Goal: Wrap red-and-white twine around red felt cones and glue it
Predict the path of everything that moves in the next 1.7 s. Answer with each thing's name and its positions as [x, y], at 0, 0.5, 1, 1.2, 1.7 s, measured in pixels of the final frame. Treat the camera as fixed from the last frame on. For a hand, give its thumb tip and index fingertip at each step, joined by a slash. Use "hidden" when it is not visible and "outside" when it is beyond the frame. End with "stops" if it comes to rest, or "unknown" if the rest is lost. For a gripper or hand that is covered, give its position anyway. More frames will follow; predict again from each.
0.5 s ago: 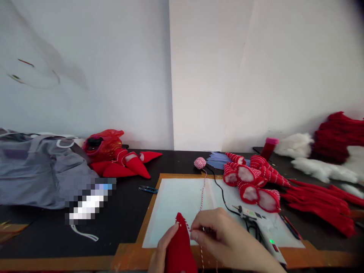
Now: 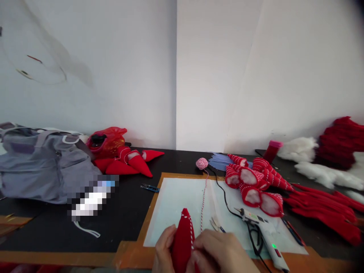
red stuffed felt cone: hidden [192, 238] [204, 238] [204, 238] [207, 238]
red-and-white twine: [202, 214] [199, 220] [196, 226] [197, 222] hidden
right hand: [194, 256]/[192, 261] [195, 268]/[197, 222] [201, 251]/[204, 220] [203, 253]/[211, 220] [220, 261]/[211, 228]

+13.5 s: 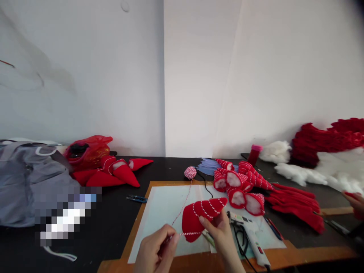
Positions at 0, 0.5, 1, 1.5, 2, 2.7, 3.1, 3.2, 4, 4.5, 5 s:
red stuffed felt cone: [200, 215] [205, 233] [209, 205] [224, 219] [240, 238] [229, 234] [211, 217] [209, 218] [195, 224] [196, 220] [196, 220]
red-and-white twine: [177, 220] [179, 213] [182, 227] [181, 225] [180, 225] [188, 225] [187, 229] [184, 224] [178, 219] [182, 214] [183, 212]
left hand: [177, 233]/[174, 252] [179, 216]/[178, 231] [188, 251]/[196, 247] [188, 250]/[195, 251] [189, 243]/[196, 236] [197, 254]/[206, 250] [201, 257]/[205, 258] [195, 249]/[201, 243] [185, 244]/[194, 240] [188, 236]/[195, 229] [188, 235]/[194, 227]
right hand: [202, 218]/[206, 207] [216, 225]/[207, 211] [209, 202]/[215, 198] [228, 208]/[222, 204] [237, 216]/[226, 202] [233, 210]/[228, 209] [221, 213]/[227, 203] unknown

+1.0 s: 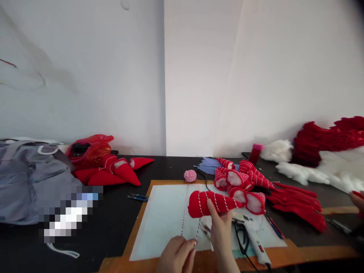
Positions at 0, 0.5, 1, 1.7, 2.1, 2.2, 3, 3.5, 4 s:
red stuffed felt cone: [209, 204] [224, 218] [240, 236] [229, 232] [212, 216] [210, 217] [196, 222] [196, 219] [197, 219]
red-and-white twine: [183, 226] [182, 223] [181, 224] [189, 224] [188, 227] [185, 223] [179, 218] [183, 213] [183, 210]
left hand: [189, 249]/[196, 246] [189, 248]/[195, 249] [190, 241]/[196, 234] [198, 253]/[206, 249] [201, 255]/[206, 257] [196, 248]/[202, 241] [186, 242]/[195, 238] [188, 234]/[196, 227] [189, 234]/[194, 226]
right hand: [210, 201]/[216, 197] [229, 207]/[223, 203] [237, 215]/[227, 201] [234, 209]/[228, 208] [221, 212]/[227, 202] unknown

